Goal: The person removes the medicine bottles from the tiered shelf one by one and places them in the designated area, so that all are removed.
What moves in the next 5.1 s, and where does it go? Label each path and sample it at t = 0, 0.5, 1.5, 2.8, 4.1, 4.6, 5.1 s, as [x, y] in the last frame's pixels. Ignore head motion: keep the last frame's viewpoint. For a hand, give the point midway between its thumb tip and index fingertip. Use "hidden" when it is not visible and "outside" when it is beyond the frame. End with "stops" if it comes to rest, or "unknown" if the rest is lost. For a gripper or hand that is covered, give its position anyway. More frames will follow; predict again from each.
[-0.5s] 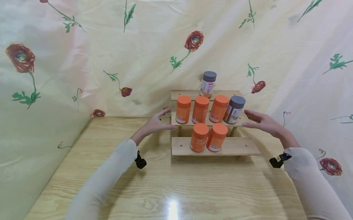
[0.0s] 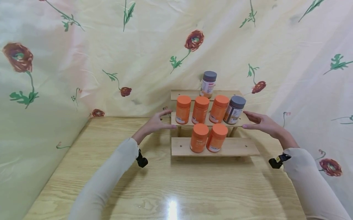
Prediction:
three-tier wooden shelf: [211, 124] [209, 125] [180, 126] [160, 124] stops
gray-capped bottle with white and orange label: [208, 84] [206, 85] [177, 86] [156, 85] stops
gray-capped bottle with dark label: [234, 110] [232, 111] [202, 112] [180, 110] stops
orange medicine bottle: [218, 109] [217, 110] [186, 111] [165, 109] stops
left hand: [180, 118] [178, 119] [148, 121] [128, 120] stops
right hand: [250, 118] [248, 119] [221, 120] [200, 118] [202, 107] [190, 81] [168, 73]

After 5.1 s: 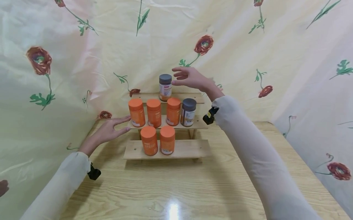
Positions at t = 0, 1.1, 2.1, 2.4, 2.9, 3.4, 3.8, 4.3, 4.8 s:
gray-capped bottle with white and orange label: [165, 87] [165, 88] [164, 85] [167, 81] [178, 80] [199, 87] [218, 93] [227, 104] [224, 113]
right hand: [178, 76] [171, 80] [170, 77] [172, 72] [184, 70] [207, 78] [226, 86] [236, 97] [232, 107]

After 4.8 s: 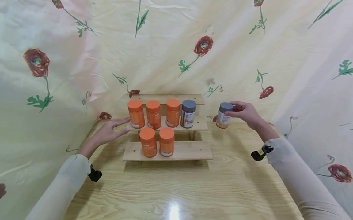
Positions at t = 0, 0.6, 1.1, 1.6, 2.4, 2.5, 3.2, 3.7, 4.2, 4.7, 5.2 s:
gray-capped bottle with white and orange label: [224, 115] [219, 119] [217, 121] [214, 121] [210, 119] stops
right hand: [233, 108] [227, 113] [223, 115] [220, 116] [216, 115] [216, 115] [223, 110] [226, 102] [215, 100] [202, 107] [196, 109]

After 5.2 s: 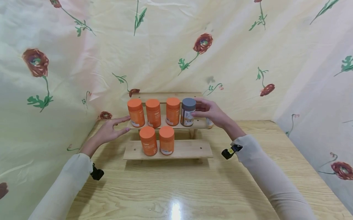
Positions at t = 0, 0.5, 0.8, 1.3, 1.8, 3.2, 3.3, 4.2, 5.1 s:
gray-capped bottle with dark label: [188, 112] [188, 112] [188, 112] [191, 112] [201, 111] [227, 112] [227, 112] [225, 117] [222, 119]
right hand: [196, 108] [195, 108] [194, 108] [198, 108] [209, 106] [235, 108] [235, 108] [232, 114] [230, 116]

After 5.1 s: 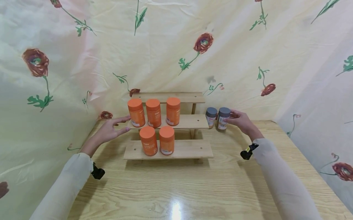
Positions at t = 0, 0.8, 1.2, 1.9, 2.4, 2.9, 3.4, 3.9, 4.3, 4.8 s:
right hand: [231, 116] [229, 117] [228, 116] [229, 115] [234, 111] [233, 105] [214, 106] [193, 108] [186, 109] [181, 109]

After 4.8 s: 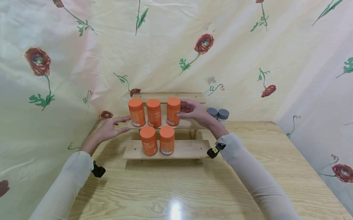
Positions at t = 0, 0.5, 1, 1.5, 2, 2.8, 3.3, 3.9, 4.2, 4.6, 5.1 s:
orange medicine bottle: [173, 112] [173, 112] [173, 112] [177, 113] [185, 116] [209, 113] [224, 114] [238, 115] [238, 117] [236, 119] [235, 119]
right hand: [182, 109] [181, 109] [181, 109] [184, 110] [192, 113] [217, 110] [233, 111] [245, 113] [246, 115] [244, 116] [242, 117]

